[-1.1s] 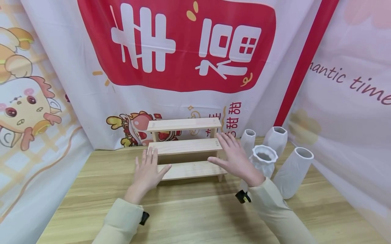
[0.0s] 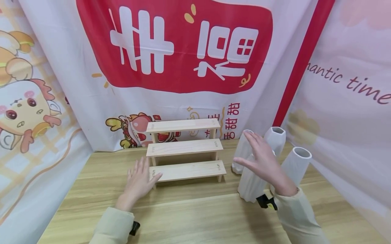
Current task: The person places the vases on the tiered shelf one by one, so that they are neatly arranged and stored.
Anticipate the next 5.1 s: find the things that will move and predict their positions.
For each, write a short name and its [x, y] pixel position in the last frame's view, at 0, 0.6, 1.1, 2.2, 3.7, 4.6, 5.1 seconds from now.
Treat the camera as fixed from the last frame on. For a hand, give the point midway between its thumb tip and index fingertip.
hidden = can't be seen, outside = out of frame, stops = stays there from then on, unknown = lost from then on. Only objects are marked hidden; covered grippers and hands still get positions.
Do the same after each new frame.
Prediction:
white ribbed vase with flared rim: [253, 180] [253, 180] [253, 180] [252, 175] [227, 167] [193, 163] [185, 162]
left hand: [151, 164] [149, 169] [148, 172] [149, 173] unknown
right hand: [236, 145] [253, 147] [257, 153] [256, 154] [227, 143] [190, 139] [180, 139]

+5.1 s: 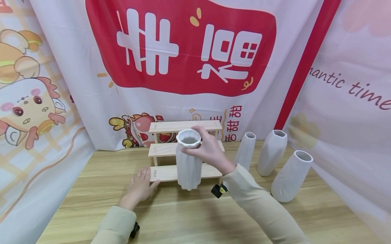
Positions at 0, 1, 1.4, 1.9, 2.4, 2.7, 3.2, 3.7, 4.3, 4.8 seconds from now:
white ribbed vase with flared rim: [189, 161] [173, 156] [170, 155] stops
right hand: [183, 139] [167, 134] [165, 133] [163, 132] [163, 132] [164, 131] [169, 131] [184, 128] [201, 128] [214, 130]

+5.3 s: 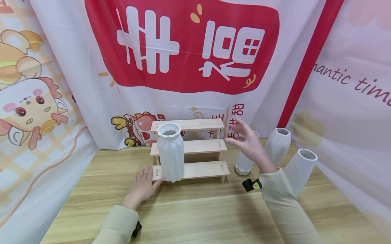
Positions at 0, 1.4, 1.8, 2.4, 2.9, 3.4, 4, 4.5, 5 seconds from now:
right hand: [227, 129] [271, 135] [278, 135] [296, 136] [302, 141] [301, 149] [299, 152] [297, 152] [295, 153]

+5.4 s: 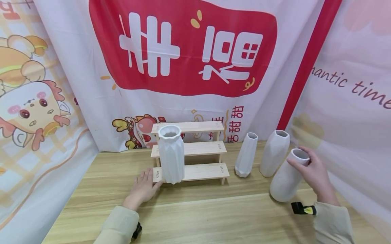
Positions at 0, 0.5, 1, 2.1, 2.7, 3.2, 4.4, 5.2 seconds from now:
white rounded tapered vase: [288, 176] [280, 168] [270, 163] [242, 157] [224, 156] [216, 155] [208, 155] [208, 154]
right hand: [290, 152] [281, 144] [268, 139] [235, 134] [217, 133] [209, 132] [201, 132] [201, 131]

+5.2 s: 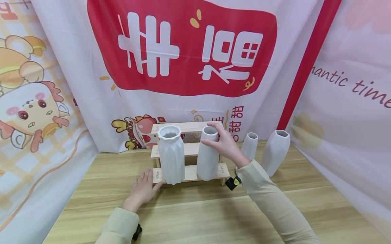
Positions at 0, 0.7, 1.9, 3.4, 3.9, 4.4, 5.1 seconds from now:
slim white faceted vase: [249, 148] [249, 148] [249, 148] [249, 148] [249, 157] stops
right hand: [201, 132] [201, 132] [222, 126] [247, 132] [246, 136] [246, 138] [244, 139]

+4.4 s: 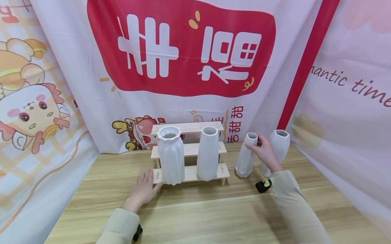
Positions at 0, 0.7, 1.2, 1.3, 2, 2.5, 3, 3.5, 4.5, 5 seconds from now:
slim white faceted vase: [246, 156] [246, 156] [245, 150] [244, 147] [238, 130] [229, 121] [215, 116] [200, 118] [178, 121] [170, 121]
right hand: [245, 138] [244, 139] [242, 131] [242, 129] [233, 112] [224, 103] [212, 98] [198, 100] [173, 105] [166, 110]

